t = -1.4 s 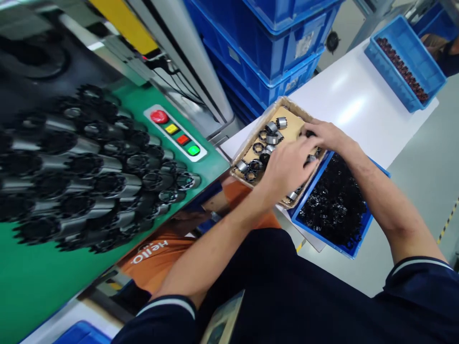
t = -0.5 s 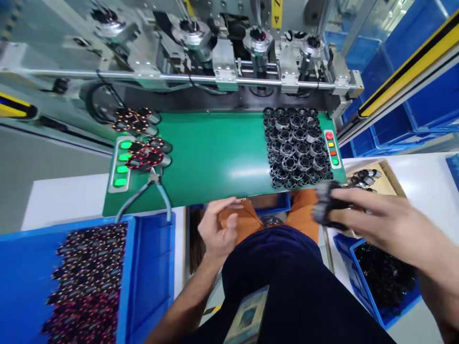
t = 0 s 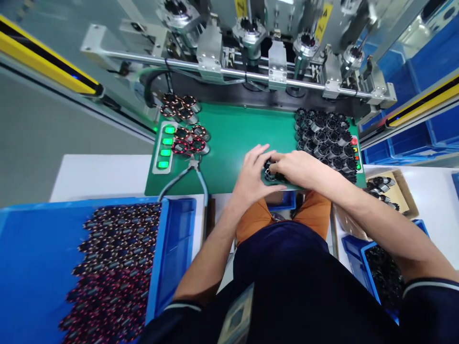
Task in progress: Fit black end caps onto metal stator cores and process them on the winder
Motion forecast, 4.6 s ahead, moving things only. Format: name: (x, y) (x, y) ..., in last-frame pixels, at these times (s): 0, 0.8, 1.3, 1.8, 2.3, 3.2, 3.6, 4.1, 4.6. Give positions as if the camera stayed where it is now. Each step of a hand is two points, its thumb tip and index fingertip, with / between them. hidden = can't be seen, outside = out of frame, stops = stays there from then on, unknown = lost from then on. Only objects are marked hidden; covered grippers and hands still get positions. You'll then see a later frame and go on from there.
bunch of black-capped stator cores: (273, 170) (281, 126) (280, 119) (285, 119) stops
bunch of black-capped stator cores: hidden hidden hidden hidden (389, 220) (397, 207) (401, 215) (392, 208) (402, 208)
left hand: (286, 188)/(276, 153) (290, 140)/(286, 113) (293, 133)/(286, 106) (316, 207)/(332, 196) (381, 207)/(383, 209) (395, 209)/(406, 204) (407, 223)/(409, 220) (397, 248)/(394, 241) (390, 217)/(393, 220)
right hand: (281, 172)/(276, 175) (335, 234)/(325, 224) (328, 237)/(318, 227) (362, 233)/(358, 223) (386, 221)/(384, 215) (400, 211)/(397, 207) (398, 212)/(395, 208) (389, 211)/(385, 202) (399, 208)/(395, 201)

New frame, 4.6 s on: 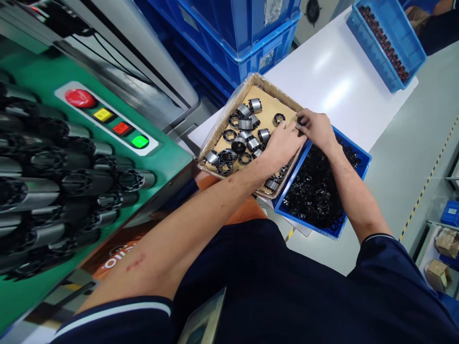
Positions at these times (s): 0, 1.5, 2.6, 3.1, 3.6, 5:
bunch of black-capped stator cores: (302, 122) (279, 127) outside outside hidden hidden
left hand: (296, 145)/(302, 145) (170, 274)/(178, 272) (22, 233)/outside outside (137, 254)/(85, 249) (270, 142)/(273, 130)
right hand: (299, 126)/(294, 118) (270, 121)/(282, 119) outside (213, 265)/(199, 252) (272, 169)/(273, 161) (281, 152)/(282, 151)

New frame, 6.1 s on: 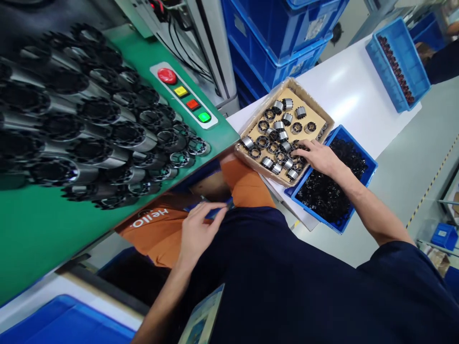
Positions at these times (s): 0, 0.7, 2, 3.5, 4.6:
bunch of black-capped stator cores: (299, 149) (283, 153) (18, 201) stops
bunch of black-capped stator cores: hidden hidden hidden (310, 142) (301, 134)
left hand: (225, 208)/(226, 209) (127, 265)/(130, 250) (79, 224)/outside (287, 164)/(294, 165) (262, 209)/(260, 209)
right hand: (306, 155)/(293, 155) (296, 162)/(280, 165) (270, 203)/(264, 196) (311, 144)/(309, 138) (306, 140)/(297, 141)

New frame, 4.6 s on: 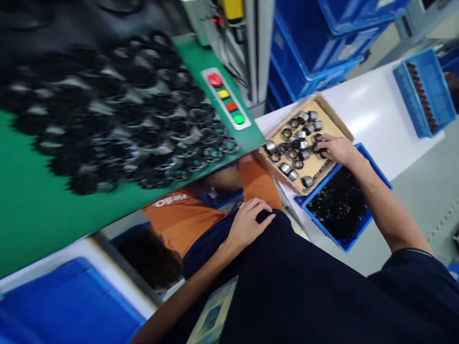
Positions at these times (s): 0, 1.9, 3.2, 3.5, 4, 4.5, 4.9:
bunch of black-capped stator cores: (321, 146) (101, 194) stops
bunch of black-capped stator cores: hidden (307, 173) (319, 159) (315, 159) (304, 161) (187, 134) (48, 101)
left hand: (272, 212)/(270, 212) (103, 266)/(113, 229) (310, 169)/(311, 164) (282, 205)/(284, 204) (119, 241)/(140, 235) (55, 201)/(75, 197) (60, 200)/(69, 200)
right hand: (324, 152)/(315, 151) (315, 179)/(305, 176) (317, 166)/(314, 156) (315, 164)/(312, 157) (306, 165)/(301, 160) unknown

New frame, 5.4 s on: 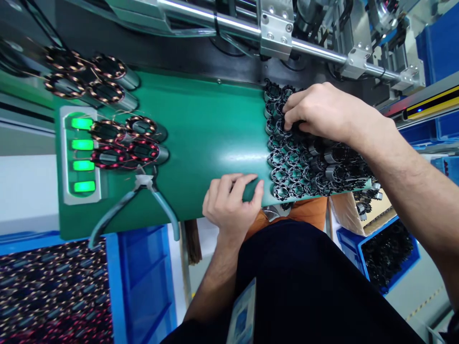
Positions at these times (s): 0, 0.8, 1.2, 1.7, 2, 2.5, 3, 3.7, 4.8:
bunch of black-capped stator cores: hidden hidden hidden hidden (368, 194) (365, 203) (367, 187) (374, 192) (412, 212)
left hand: (257, 178)/(255, 178) (252, 176)/(248, 174) (256, 202)/(257, 201) (339, 243)/(344, 240) (365, 215)/(368, 206) (376, 187)/(373, 183) (381, 180)/(383, 177) (379, 187)/(378, 187) (299, 234)/(296, 224)
right hand: (294, 123)/(286, 129) (377, 206)/(364, 200) (356, 175)/(348, 164) (360, 183)/(357, 169) (369, 199)/(371, 192) (367, 202)/(369, 200) (374, 180)/(375, 176) (380, 193)/(380, 192) (415, 220)/(405, 215)

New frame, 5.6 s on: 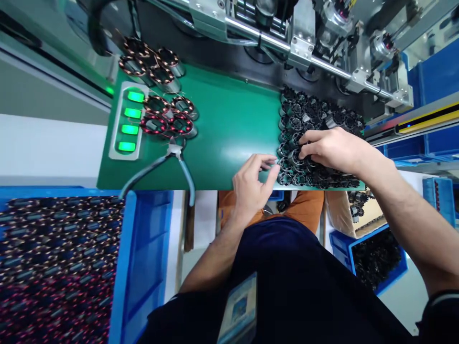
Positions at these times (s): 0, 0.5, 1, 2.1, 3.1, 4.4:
bunch of black-capped stator cores: (303, 146) (298, 149) (297, 134) (297, 134) (297, 134) hidden
bunch of black-capped stator cores: hidden hidden hidden (356, 219) (341, 202) (305, 162)
left hand: (275, 165)/(276, 163) (274, 166)/(274, 163) (322, 200)/(324, 190) (350, 218)/(348, 216) (275, 189)/(269, 171) (337, 225)/(328, 216)
right hand: (313, 152)/(299, 158) (308, 151)/(296, 157) (369, 213)/(368, 213) (353, 223)/(350, 221) (352, 195)/(338, 203) (359, 212)/(363, 207)

